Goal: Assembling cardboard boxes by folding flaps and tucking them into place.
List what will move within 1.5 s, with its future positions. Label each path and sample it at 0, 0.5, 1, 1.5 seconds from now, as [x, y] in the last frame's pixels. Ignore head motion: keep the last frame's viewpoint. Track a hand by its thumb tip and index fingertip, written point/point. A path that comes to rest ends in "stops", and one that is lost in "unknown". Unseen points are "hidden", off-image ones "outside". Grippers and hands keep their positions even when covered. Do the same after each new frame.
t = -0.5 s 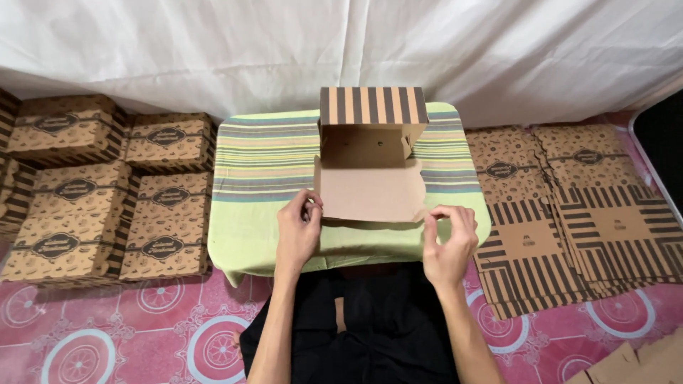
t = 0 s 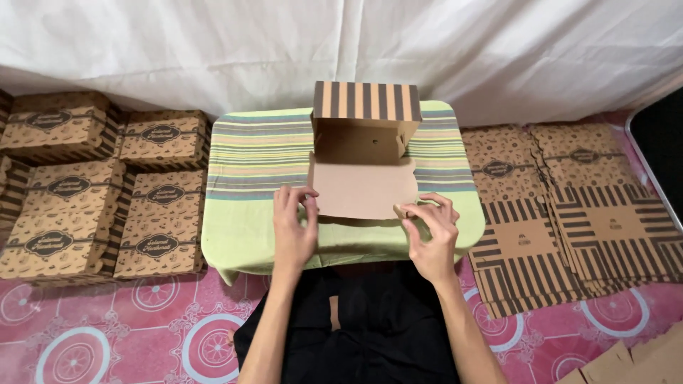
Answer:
left hand: [312, 201]/[319, 199] [408, 220]/[412, 203] [406, 217]/[408, 205] [403, 217]/[399, 207]

